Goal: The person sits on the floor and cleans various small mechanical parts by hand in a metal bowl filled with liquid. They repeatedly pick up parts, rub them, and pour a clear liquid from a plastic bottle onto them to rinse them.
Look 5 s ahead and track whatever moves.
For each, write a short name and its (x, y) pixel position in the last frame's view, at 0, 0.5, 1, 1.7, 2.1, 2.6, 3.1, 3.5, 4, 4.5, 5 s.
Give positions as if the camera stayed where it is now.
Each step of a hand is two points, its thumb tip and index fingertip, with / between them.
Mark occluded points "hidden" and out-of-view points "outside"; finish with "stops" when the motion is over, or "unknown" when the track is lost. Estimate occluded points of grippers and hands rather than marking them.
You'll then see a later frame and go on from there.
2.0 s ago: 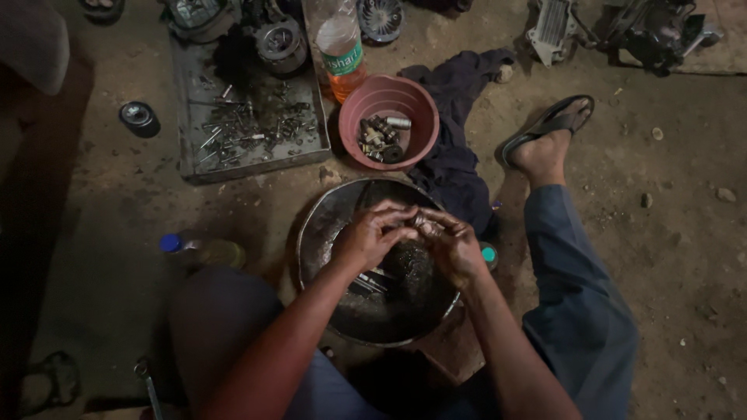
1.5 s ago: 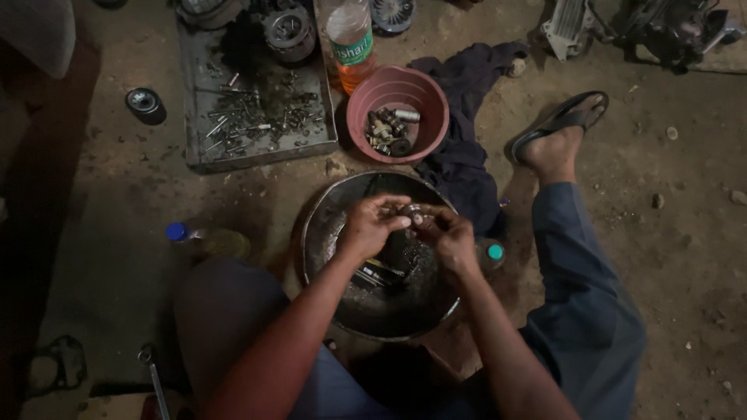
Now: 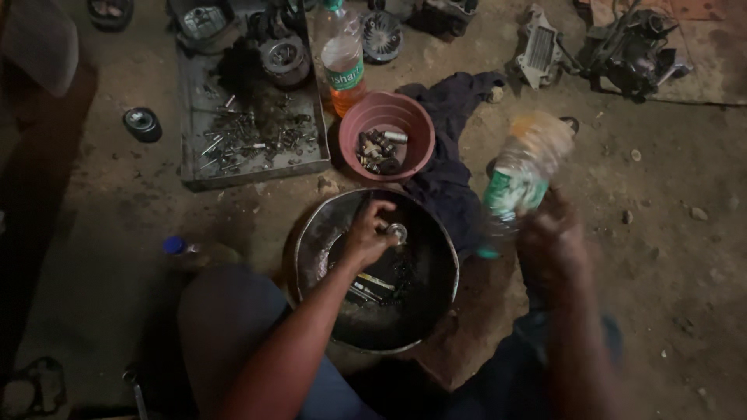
clear plastic bottle with green cap: (522, 181) (472, 232) (476, 230) (481, 232) (480, 232) (482, 232) (494, 228) (486, 228) (493, 227) (496, 224) (491, 227)
left hand: (396, 239)/(391, 213) (395, 235)/(389, 219) (392, 237)/(388, 217) (394, 237)/(396, 219) (393, 237)/(385, 213) (385, 240)/(391, 226) (397, 221)/(395, 224) (395, 212)/(396, 226) (396, 222)/(396, 225) (400, 232)/(401, 221) (396, 230)/(391, 224)
right hand: (511, 216)/(521, 182) (455, 244)/(470, 228) (458, 243)/(474, 225) (465, 242)/(476, 221) (463, 242)/(476, 225) (464, 245)/(479, 226) (483, 242)/(498, 221) (474, 246)/(488, 222) (479, 240)/(492, 219) (482, 238)/(499, 216) (476, 242)/(492, 218)

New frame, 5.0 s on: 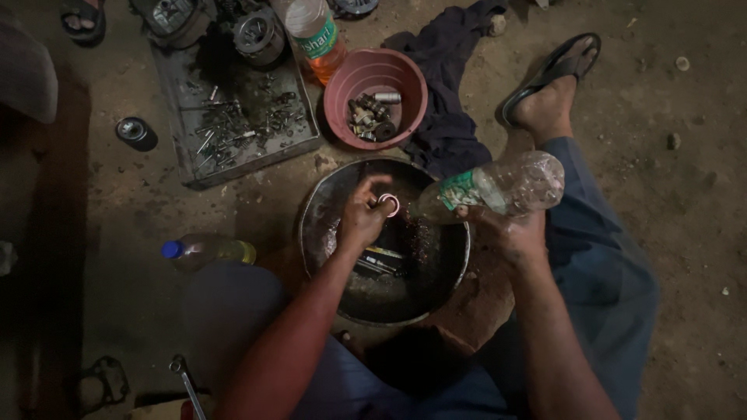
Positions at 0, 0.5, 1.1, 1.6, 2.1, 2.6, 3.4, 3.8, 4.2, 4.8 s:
clear plastic bottle with green cap: (490, 190) (493, 191) (500, 188) (502, 188) (499, 188) (502, 177) (481, 211) (500, 195) (488, 215) (505, 198)
small round metal bearing: (389, 205) (388, 205) (394, 210) (394, 205) (387, 205) (379, 194) (379, 131) hidden hidden hidden
left hand: (392, 204)/(387, 199) (388, 205)/(380, 186) (393, 193)/(400, 195) (401, 211)/(387, 203) (399, 211)/(391, 197) (389, 198)/(371, 175) (384, 134)/(380, 126) (359, 196)/(352, 193) (344, 252)/(343, 246) (360, 232)/(355, 230)
right hand: (470, 210)/(487, 181) (470, 211)/(487, 184) (485, 204)/(506, 178) (481, 206)/(498, 178) (480, 208)/(498, 180) (511, 187)/(506, 176) (500, 201)/(482, 194) (517, 186)/(501, 179) (504, 205)/(490, 201) (524, 191)/(502, 184)

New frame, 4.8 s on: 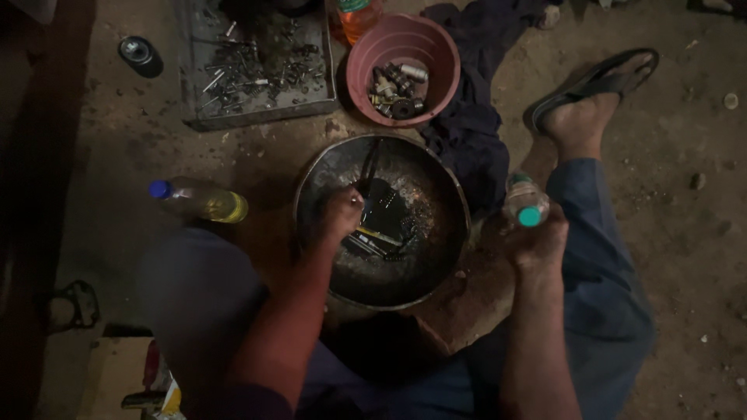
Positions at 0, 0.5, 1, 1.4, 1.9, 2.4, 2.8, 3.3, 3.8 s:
clear plastic bottle with green cap: (526, 202) (535, 200) (533, 200) (534, 196) (534, 191) (536, 173) (484, 180) (472, 185) (479, 184)
small dark metal part: hidden hidden hidden hidden hidden (376, 186) (404, 192) (397, 196) (403, 194)
thin black cleaning brush: (368, 175) (368, 175) (376, 214) (411, 207) (411, 207) (411, 207) hidden hidden hidden
left hand: (364, 203)/(360, 200) (400, 274)/(396, 256) (372, 213)/(374, 202) (345, 204)/(352, 198) (360, 210)/(361, 205) (381, 186)/(377, 198) (409, 185)/(409, 196) (401, 182)/(392, 202) (404, 181)/(408, 197)
right hand: (549, 198)/(527, 186) (562, 192)/(542, 182) (559, 192)/(544, 185) (560, 191)/(543, 182) (560, 187)/(542, 175) (553, 179)/(543, 179) (470, 191)/(488, 175) (461, 199)/(477, 180) (462, 197)/(479, 179)

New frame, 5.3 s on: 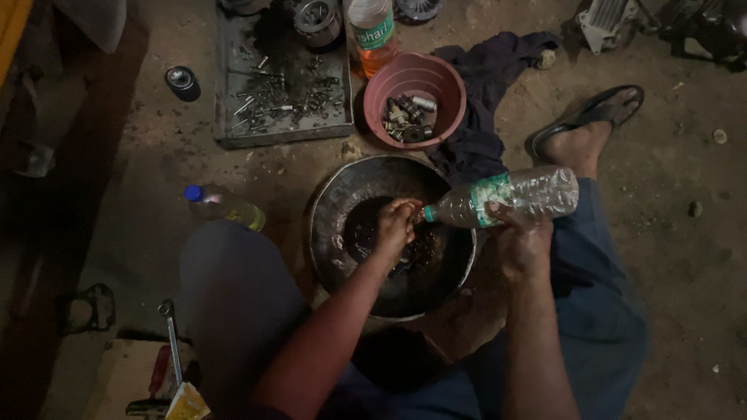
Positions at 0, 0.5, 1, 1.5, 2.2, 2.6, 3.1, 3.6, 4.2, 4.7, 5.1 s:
clear plastic bottle with green cap: (505, 198) (501, 200) (507, 198) (507, 199) (510, 199) (512, 200) (517, 198) (512, 199) (506, 201) (524, 199) (540, 202)
small dark metal part: (412, 218) (406, 214) (411, 210) (414, 220) (417, 217) (420, 217) (411, 218) (417, 225) (417, 216) (420, 215) (407, 200)
left hand: (410, 202)/(419, 203) (407, 202)/(408, 190) (403, 194)/(415, 198) (416, 204)/(417, 200) (422, 205)/(422, 204) (415, 191)/(419, 217) (405, 182)/(425, 189) (418, 207)/(426, 201) (422, 193)/(423, 208) (425, 207)/(429, 192) (404, 178)/(417, 188)
right hand: (498, 207)/(518, 186) (490, 209)/(512, 187) (499, 206)/(518, 185) (499, 208)/(521, 184) (500, 207)/(516, 189) (504, 206)/(517, 185) (511, 205)/(522, 188) (502, 209)/(522, 190) (500, 211)/(516, 189) (532, 204)/(531, 191) (548, 202)/(542, 188)

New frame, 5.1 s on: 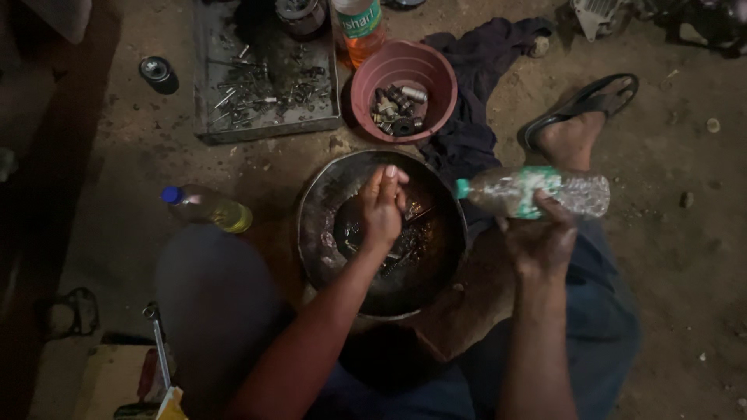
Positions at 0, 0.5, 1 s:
left hand: (394, 170)/(408, 179) (381, 191)/(379, 167) (373, 183)/(369, 177)
right hand: (543, 195)/(537, 179) (566, 186)/(558, 175) (566, 187)/(550, 176)

